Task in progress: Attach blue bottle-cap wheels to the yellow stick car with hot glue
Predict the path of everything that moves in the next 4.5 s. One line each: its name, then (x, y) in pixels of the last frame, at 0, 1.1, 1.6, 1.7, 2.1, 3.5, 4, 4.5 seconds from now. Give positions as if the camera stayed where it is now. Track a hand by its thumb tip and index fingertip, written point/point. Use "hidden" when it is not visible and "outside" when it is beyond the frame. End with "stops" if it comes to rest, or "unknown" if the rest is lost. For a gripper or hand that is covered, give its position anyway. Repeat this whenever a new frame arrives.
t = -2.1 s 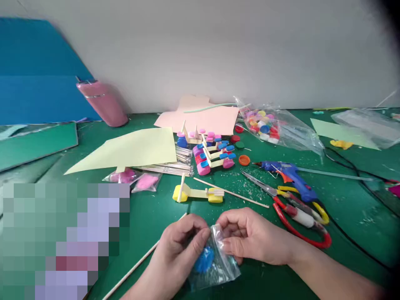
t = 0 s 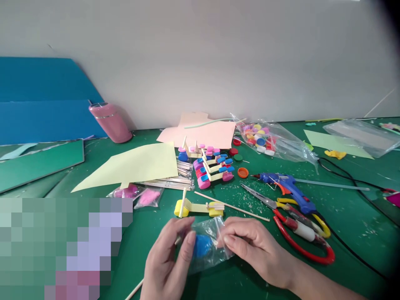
small clear zip bag: (208, 246) (211, 276) (214, 222) (223, 208) (204, 241) (212, 249) stops
blue clay lump: (201, 246) hidden (215, 222) (221, 209) (204, 242) (209, 247) (207, 247) (207, 251)
left hand: (194, 237)/(196, 224) (225, 277)/(206, 277) outside/(178, 219) (196, 272)/(175, 211) (209, 259)/(199, 216) (220, 259)/(207, 233) unknown
right hand: (225, 238)/(219, 255) (228, 270)/(222, 275) (235, 228)/(236, 238) (244, 215)/(243, 225) (230, 254)/(227, 258) (221, 240)/(211, 231) (221, 253)/(209, 247) (221, 263)/(206, 237)

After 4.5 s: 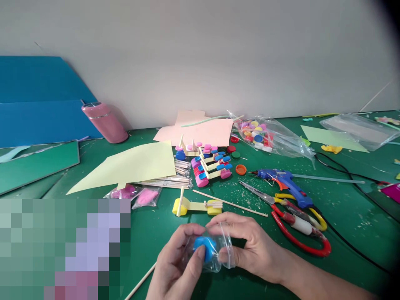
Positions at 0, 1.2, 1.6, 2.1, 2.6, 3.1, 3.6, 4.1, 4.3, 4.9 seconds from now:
small clear zip bag: (209, 249) (209, 234) (210, 238) (209, 238) (208, 240) (205, 235) (209, 237) (211, 241) (209, 241) (208, 235)
blue clay lump: (205, 248) (208, 231) (210, 235) (206, 235) (206, 239) (201, 232) (208, 235) (212, 239) (213, 237) (215, 231)
left hand: (207, 243)/(204, 233) (196, 228)/(202, 227) (203, 235)/(201, 253) (196, 228)/(199, 247) (196, 231)/(198, 246) (194, 228)/(193, 245) (201, 233)/(199, 255) (208, 237)/(211, 261) (208, 237)/(211, 266) (199, 229)/(201, 259)
right hand: (219, 260)/(205, 235) (217, 240)/(207, 225) (216, 247)/(205, 225) (218, 248)/(209, 224) (219, 248)/(206, 226) (218, 250)/(204, 223) (214, 250)/(204, 228) (214, 258)/(203, 228) (213, 250)/(202, 229) (217, 242)/(210, 229)

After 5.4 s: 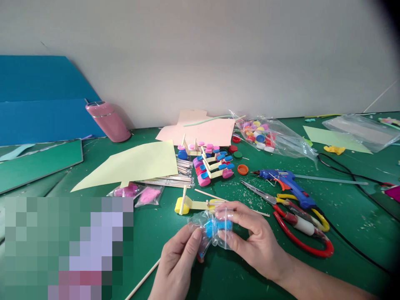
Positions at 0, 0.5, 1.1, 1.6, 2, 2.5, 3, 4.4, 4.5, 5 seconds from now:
small clear zip bag: (210, 231) (211, 236) (211, 236) (209, 232) (210, 228) (209, 226) (205, 223) (148, 199) (144, 201) (165, 208)
blue clay lump: (217, 227) (217, 235) (224, 237) (227, 230) (232, 221) (242, 200) (240, 223) (248, 213) (246, 212) (230, 216)
left hand: (203, 230)/(207, 255) (210, 236)/(214, 251) (208, 233)/(211, 261) (201, 227)/(207, 253) (203, 228)/(209, 248) (202, 228)/(208, 243) (200, 228)/(204, 231) (145, 215)/(152, 224) (146, 211)/(153, 219) (206, 237)/(209, 245)
right hand: (223, 234)/(214, 220) (218, 251)/(206, 226) (219, 247)/(215, 229) (226, 236)/(223, 224) (229, 227)/(225, 218) (249, 204)/(241, 198) (233, 209)/(228, 215) (245, 210)/(236, 206) (241, 215)/(234, 200) (235, 227)/(228, 200)

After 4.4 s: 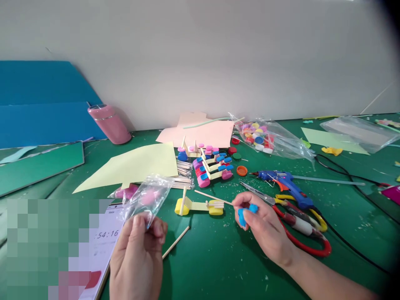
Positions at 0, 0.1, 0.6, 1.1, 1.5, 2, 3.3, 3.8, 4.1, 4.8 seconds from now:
small clear zip bag: (149, 200) (145, 202) (165, 209) stops
blue clay lump: (246, 213) (245, 212) (229, 216) (229, 235) (223, 232) (221, 224) (240, 200) (239, 206) (236, 212) (224, 220)
small blue clay piece: hidden hidden hidden hidden hidden hidden (228, 246) (223, 245) (220, 244) (212, 241)
left hand: (146, 215)/(153, 224) (147, 212)/(154, 219) (205, 237)/(208, 245) (235, 227)/(235, 216) (224, 220)/(224, 220) (222, 222)/(222, 222) (228, 250)/(237, 248) (228, 254)/(234, 264) (226, 226)/(230, 226) (220, 227)/(222, 205)
right hand: (244, 210)/(235, 207) (240, 215)/(233, 201) (234, 227)/(227, 200) (226, 247)/(220, 209) (223, 250)/(218, 210) (229, 227)/(221, 216) (240, 201)/(242, 195) (241, 209)/(237, 198) (238, 215)/(239, 201) (233, 226)/(218, 216)

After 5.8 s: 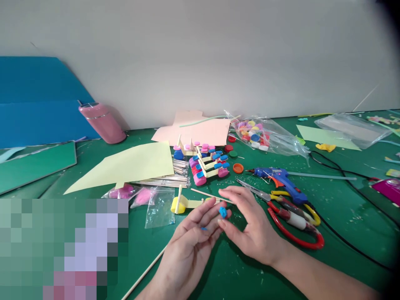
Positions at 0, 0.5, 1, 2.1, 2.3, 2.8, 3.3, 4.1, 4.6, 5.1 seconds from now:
blue clay lump: (223, 212) (239, 198) (245, 189) (246, 192) (246, 198) (244, 200) (243, 200) (227, 232) (214, 235) hidden
small blue clay piece: (204, 229) (204, 229) (204, 229) (214, 258) (216, 265) (214, 260) (211, 264) stops
left hand: (213, 234)/(218, 201) (213, 223)/(217, 204) (209, 217)/(216, 207) (211, 258)/(223, 252) (217, 266)/(221, 259) (214, 264)/(217, 264) (214, 268)/(220, 261) (204, 201)/(224, 201) (205, 198)/(229, 201) (212, 208)/(242, 195)
right hand: (225, 219)/(221, 193) (238, 199)/(233, 197) (242, 188)/(234, 186) (245, 193)/(234, 196) (247, 198)/(231, 207) (243, 203)/(227, 198) (242, 203)/(228, 198) (227, 241)/(213, 205) (217, 282)/(220, 200) (166, 269)/(166, 193)

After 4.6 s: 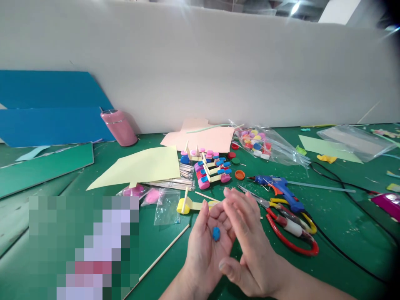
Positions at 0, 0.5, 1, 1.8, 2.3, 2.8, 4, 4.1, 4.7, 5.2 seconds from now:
blue clay lump: (216, 233) hidden hidden (196, 221) (191, 219) (193, 219) (204, 223) (204, 223) (204, 223) (197, 225)
left hand: (210, 200)/(230, 204) (216, 208)/(242, 200) (221, 205)/(232, 195) (199, 207)/(206, 198) (195, 205)/(203, 200) (197, 205)/(205, 203) (205, 209)/(212, 208) (205, 209)/(213, 207) (206, 209)/(213, 207) (211, 216)/(211, 209)
right hand: (218, 270)/(223, 202) (176, 257)/(178, 193) (194, 219)/(200, 175) (204, 224)/(215, 192) (218, 227)/(208, 230) (235, 208)/(230, 220) (231, 215)/(224, 189) (231, 213)/(223, 193) (233, 203)/(229, 186) (220, 212)/(221, 190)

